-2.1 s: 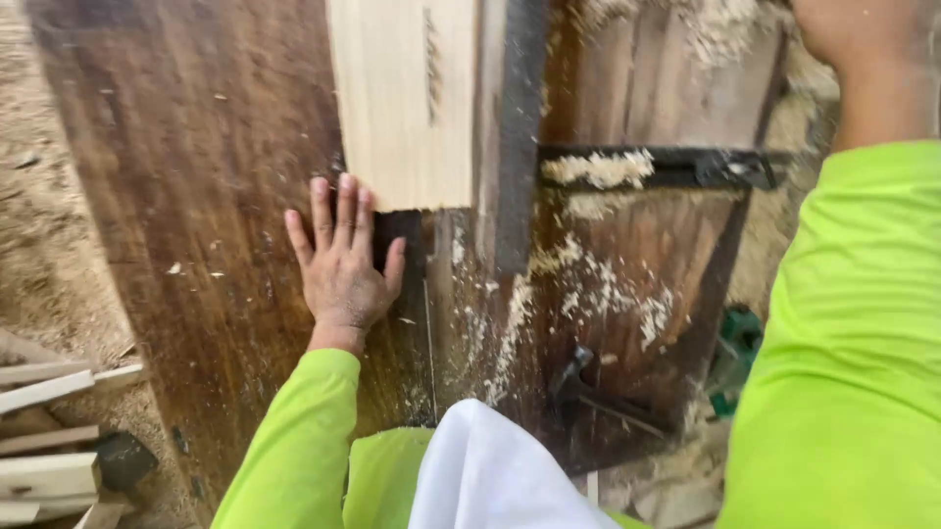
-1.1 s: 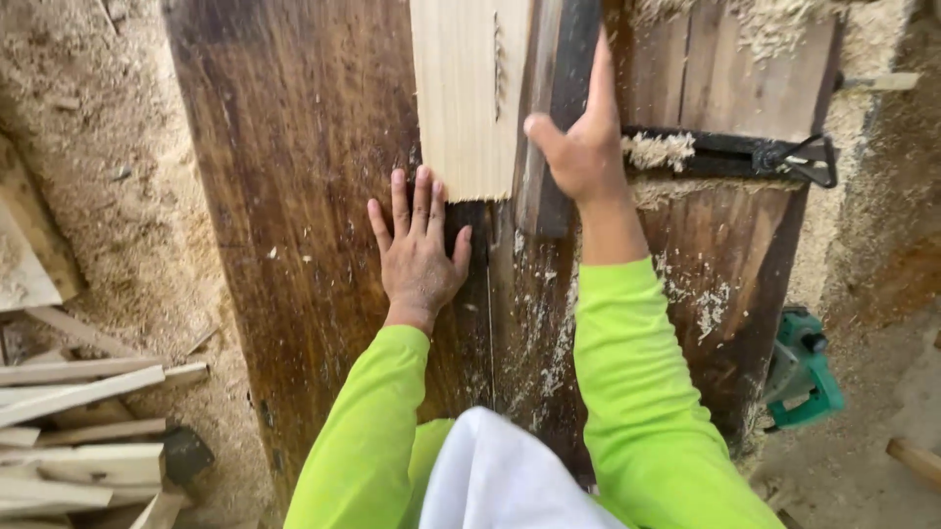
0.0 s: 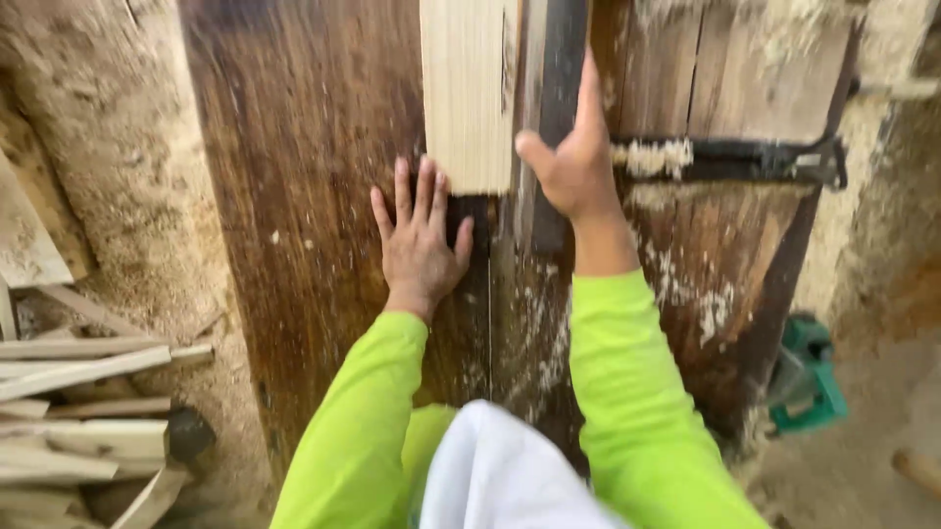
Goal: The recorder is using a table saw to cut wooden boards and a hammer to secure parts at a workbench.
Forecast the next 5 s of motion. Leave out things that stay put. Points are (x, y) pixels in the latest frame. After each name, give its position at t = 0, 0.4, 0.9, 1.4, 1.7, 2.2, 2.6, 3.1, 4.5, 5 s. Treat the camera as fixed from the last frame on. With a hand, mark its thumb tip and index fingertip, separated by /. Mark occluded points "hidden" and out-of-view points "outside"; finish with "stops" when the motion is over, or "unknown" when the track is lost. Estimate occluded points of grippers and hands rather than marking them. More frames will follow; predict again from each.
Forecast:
left hand: (469, 226)/(438, 175) (467, 228)/(437, 180) (467, 224)/(437, 174) (469, 227)/(440, 177) (468, 227)/(438, 177) (469, 224)/(439, 174) (468, 227)/(439, 177) (552, 305)/(482, 197) (526, 248)/(496, 184) (532, 237)/(493, 179)
right hand: (528, 150)/(581, 52) (524, 134)/(585, 45) (522, 146)/(584, 54) (520, 148)/(583, 60) (522, 147)/(582, 55) (525, 152)/(583, 61) (524, 157)/(582, 69) (711, 145)/(779, 95) outside outside

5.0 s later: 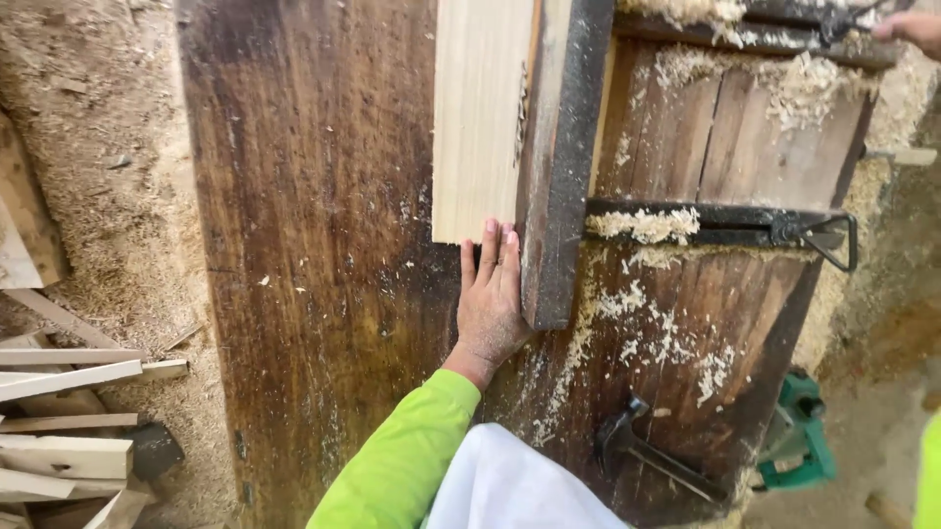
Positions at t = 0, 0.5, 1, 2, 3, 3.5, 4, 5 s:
claw hammer: (650, 453) (650, 453) (650, 453) (650, 453) (650, 453) (650, 453) (650, 453) outside
black triangular clamp handle: (829, 240) (829, 240) (829, 240) (854, 252) (842, 240) (831, 237) stops
black triangular clamp handle: (868, 18) hidden hidden hidden hidden (906, 11) hidden hidden
left hand: (541, 290)/(506, 231) (550, 299)/(509, 238) (547, 320)/(510, 237) (560, 313)/(511, 237) (554, 310)/(515, 233) (556, 300)/(513, 231) (540, 295)/(504, 232) (552, 286)/(525, 231)

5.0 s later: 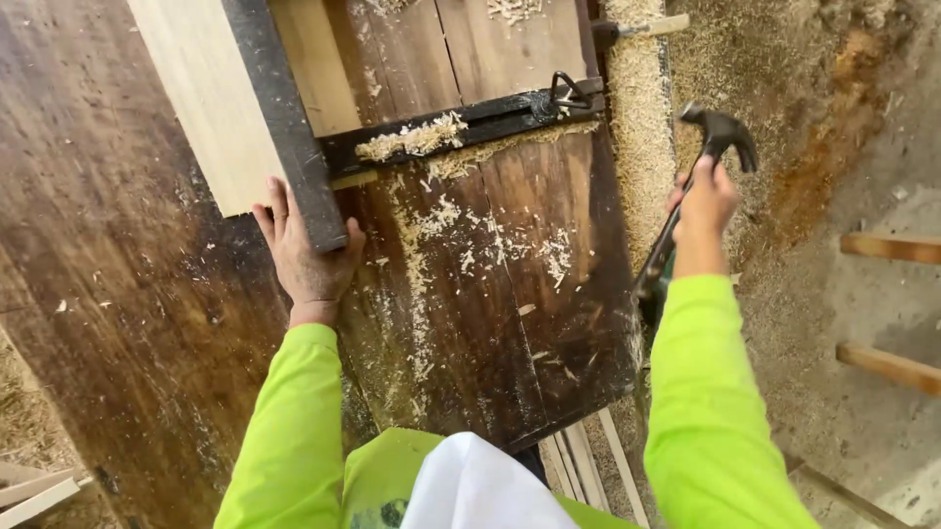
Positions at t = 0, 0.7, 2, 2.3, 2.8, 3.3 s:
claw hammer: (700, 176) (708, 75) (680, 171) (673, 162) (501, 296) (263, 314)
left hand: (352, 220)/(298, 176) (356, 219)/(325, 189) (367, 247)/(287, 189) (369, 239)/(290, 187) (359, 256)/(282, 207) (225, 350)/(164, 329)
right hand: (696, 161)/(685, 166) (710, 55)/(696, 62) (678, 144)/(672, 152) (675, 140)/(669, 146) (490, 314)/(502, 288) (249, 329)/(264, 285)

